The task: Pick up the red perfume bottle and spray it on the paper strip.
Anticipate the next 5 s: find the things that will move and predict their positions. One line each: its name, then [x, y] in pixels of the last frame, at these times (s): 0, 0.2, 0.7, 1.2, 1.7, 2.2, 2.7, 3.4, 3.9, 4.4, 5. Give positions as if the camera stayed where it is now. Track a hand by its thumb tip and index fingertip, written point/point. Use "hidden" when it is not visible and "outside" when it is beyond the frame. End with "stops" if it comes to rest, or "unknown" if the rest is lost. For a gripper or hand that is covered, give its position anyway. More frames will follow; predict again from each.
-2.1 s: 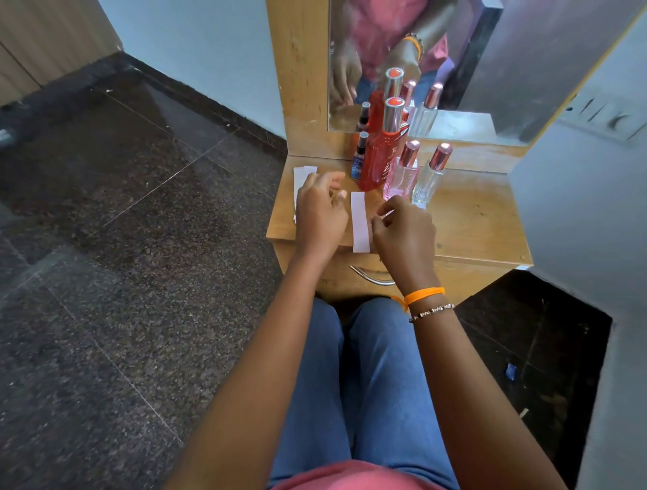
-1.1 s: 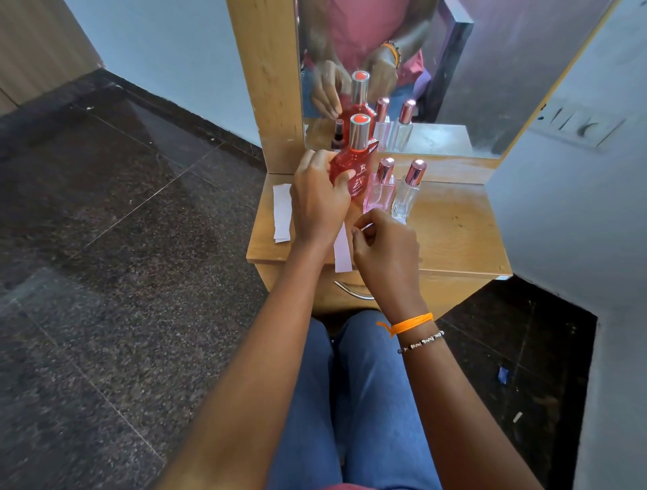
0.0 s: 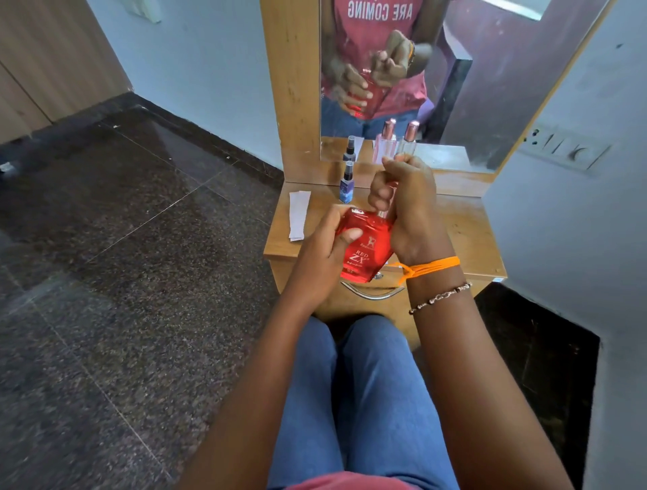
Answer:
red perfume bottle: [364, 245] [374, 262] [368, 256] [384, 249] [400, 259] [393, 263] [408, 266] [415, 257] [402, 264] [400, 271] [396, 271]
silver cap with red top: [390, 200] [399, 207] [442, 235] stops
white paper strip: [353, 222] [353, 222] [353, 222] [353, 233] [353, 239] [358, 235] [354, 247] [351, 245] [344, 240] [349, 238] [366, 232]
left hand: [359, 226]/[360, 213] [360, 234]/[372, 224] [360, 232]/[367, 220] [372, 223]/[380, 216] [346, 222]/[331, 214] [343, 220]/[341, 213] [354, 223]/[351, 212] [346, 224]/[349, 219] [338, 217]/[342, 213] [344, 219]/[349, 213] [361, 219]/[360, 201]
right hand: [379, 166]/[392, 167] [398, 154]/[401, 164] [431, 239]/[439, 218] [383, 242]/[400, 193] [390, 257]/[405, 197] [380, 253]/[400, 202] [427, 243]/[384, 219] [437, 214]/[382, 234] [419, 220]/[370, 229] [409, 240]/[400, 225] [386, 246]/[401, 203]

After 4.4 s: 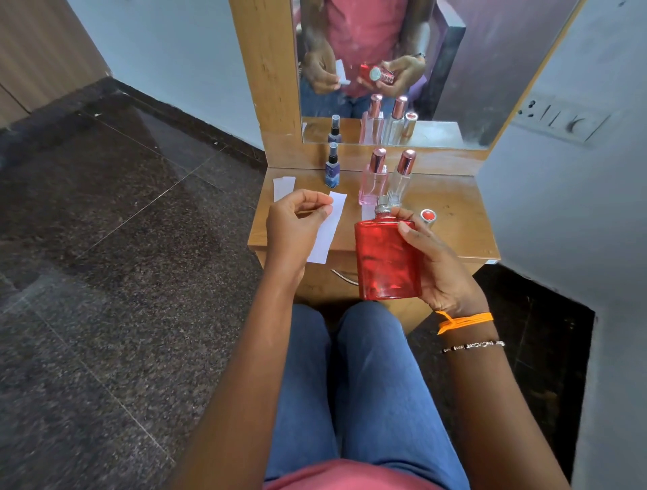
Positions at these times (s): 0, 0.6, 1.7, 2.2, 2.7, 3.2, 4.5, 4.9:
red perfume bottle: [387, 259] [383, 259] [390, 243] [461, 276] [433, 276] [471, 283] [488, 279] [473, 259]
white paper strip: [327, 228] [344, 219] [354, 227] [371, 232] [393, 232] [420, 232] [423, 220] [429, 198]
left hand: [328, 205]/[333, 199] [345, 205]/[343, 185] [354, 219]/[358, 187] [373, 227]/[367, 221] [392, 224]/[395, 218] [418, 227]/[418, 212] [425, 231]/[423, 212] [459, 209]/[457, 206]
right hand: [396, 225]/[386, 209] [371, 233]/[386, 186] [369, 220]/[383, 176] [431, 252]/[439, 225] [406, 259]/[409, 222] [441, 269]/[447, 224] [466, 263]/[461, 212] [458, 235]/[472, 188]

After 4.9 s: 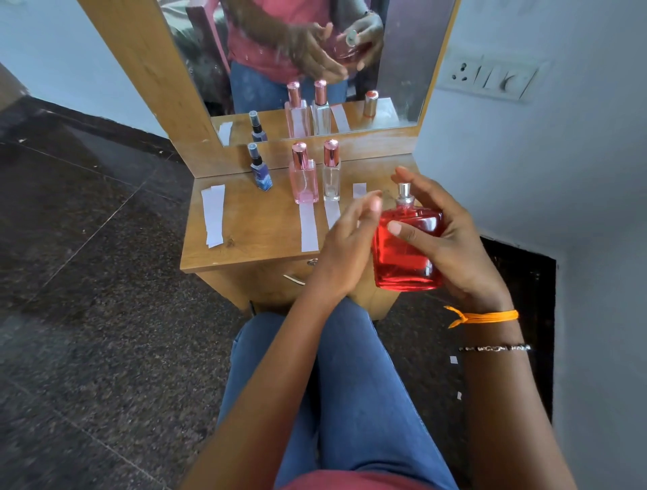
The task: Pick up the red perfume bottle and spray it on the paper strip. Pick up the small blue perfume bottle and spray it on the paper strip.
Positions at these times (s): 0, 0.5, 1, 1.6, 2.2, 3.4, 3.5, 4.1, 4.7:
red perfume bottle: [407, 249] [375, 233] [358, 232] [353, 242] [353, 230] [361, 158] [361, 158] [359, 164] [359, 164]
silver cap with red top: hidden hidden [407, 158] [365, 189] [366, 174] [366, 119] stops
white paper strip: [214, 215] [214, 215] [214, 215] [214, 215] [214, 215] [214, 215] [214, 215] [214, 215] [201, 210]
left hand: [383, 199]/[388, 193] [382, 231]/[370, 204] [363, 234]/[352, 202] [357, 238]/[354, 211] [359, 223]/[346, 192] [315, 225]/[326, 213] [314, 223]/[325, 212] [229, 228]/[243, 208] [211, 235]/[209, 215]
right hand: [387, 226]/[395, 173] [436, 171]/[405, 155] [393, 168]/[399, 145] [363, 194]/[347, 167] [367, 210]/[382, 161] [354, 167]/[373, 165] [353, 167]/[374, 166] [270, 221]/[265, 219] [214, 210]/[223, 206]

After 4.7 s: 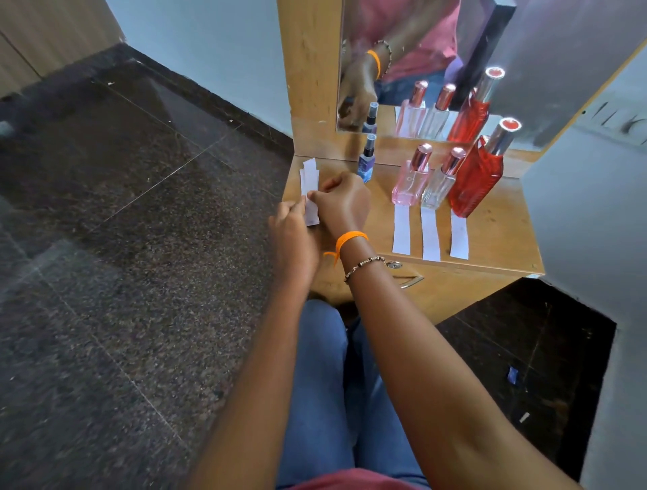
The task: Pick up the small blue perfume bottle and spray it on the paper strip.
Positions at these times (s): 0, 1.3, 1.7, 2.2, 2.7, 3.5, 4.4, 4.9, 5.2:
small blue perfume bottle: [366, 166] hidden [345, 178] [367, 213] [352, 236] [367, 217] [398, 222] [414, 228] [409, 231]
white paper strip: [311, 190] [362, 236] [362, 236] [362, 236] [362, 236] [362, 236] [363, 225] [371, 252] [383, 252]
small clear plastic cap: [371, 141] hidden [352, 161] [377, 187] [382, 199] hidden hidden hidden hidden
left hand: [306, 215]/[307, 196] [318, 218]/[333, 187] [336, 180]/[346, 161] [367, 183]/[381, 210] [354, 207]/[372, 214] [371, 200]/[372, 190] [341, 201]/[340, 198] [359, 215]/[366, 198] [373, 220]/[376, 200]
right hand: [313, 191]/[321, 190] [372, 171]/[366, 127] [348, 184]/[352, 157] [378, 180]/[368, 195] [381, 201]/[378, 205] [365, 226]/[374, 197] [398, 214]/[394, 190] [412, 211]/[397, 178] [397, 238]/[393, 196]

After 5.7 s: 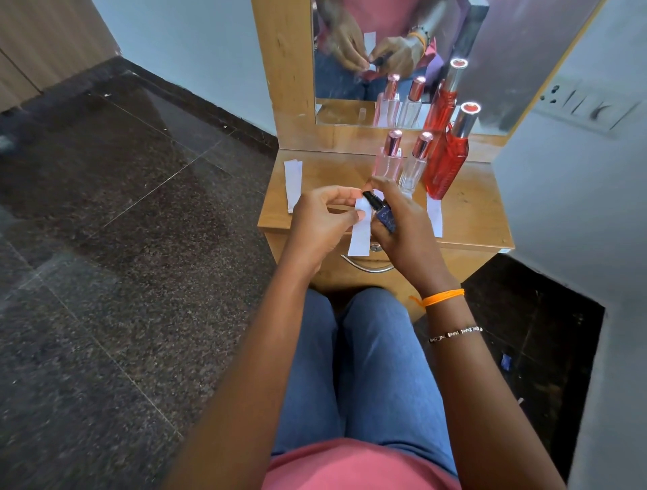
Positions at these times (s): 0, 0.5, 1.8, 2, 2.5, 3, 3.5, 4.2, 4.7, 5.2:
small blue perfume bottle: [385, 215] [387, 218] [500, 201] [521, 208] [531, 212] [534, 214] [505, 218] [454, 220] [477, 220] [485, 190]
white paper strip: [362, 226] [362, 228] [425, 235] [467, 227] [494, 217] [491, 201] [500, 202] stops
small clear plastic cap: hidden hidden hidden hidden hidden hidden hidden [433, 193] [467, 197] [507, 170]
left hand: [360, 211]/[363, 191] [361, 209]/[362, 189] [411, 225]/[418, 215] [442, 225]/[452, 208] [458, 218]/[468, 212] [468, 221]/[471, 213] [465, 213]/[471, 214] [430, 190]/[436, 189] [430, 200]/[441, 200] [453, 231]/[468, 217]
right hand: [367, 218]/[366, 179] [371, 224]/[367, 187] [469, 192]/[512, 163] [488, 196]/[538, 170] [501, 197]/[548, 176] [504, 199]/[551, 178] [462, 217]/[495, 179] [428, 216]/[441, 180] [451, 206]/[459, 188] [491, 193]/[509, 154]

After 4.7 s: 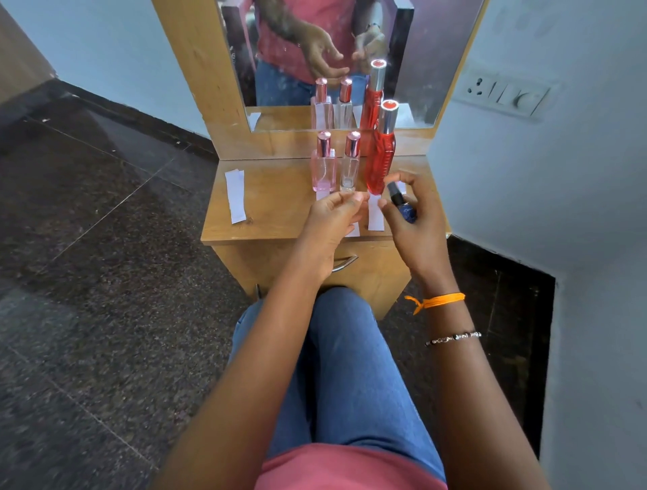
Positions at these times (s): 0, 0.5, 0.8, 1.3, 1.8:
small blue perfume bottle: [405, 210] [417, 181] [404, 170] stops
small clear plastic cap: [393, 189] [433, 161] [411, 145] [408, 150] [408, 150]
left hand: [362, 195]/[372, 195] [391, 223]/[404, 208] [399, 226]/[406, 214] [396, 231]/[403, 216] [387, 228]/[398, 215]
right hand: [381, 200]/[385, 182] [423, 183]/[433, 146] [413, 171]/[416, 138] [409, 175]/[411, 142] [409, 175]/[411, 141]

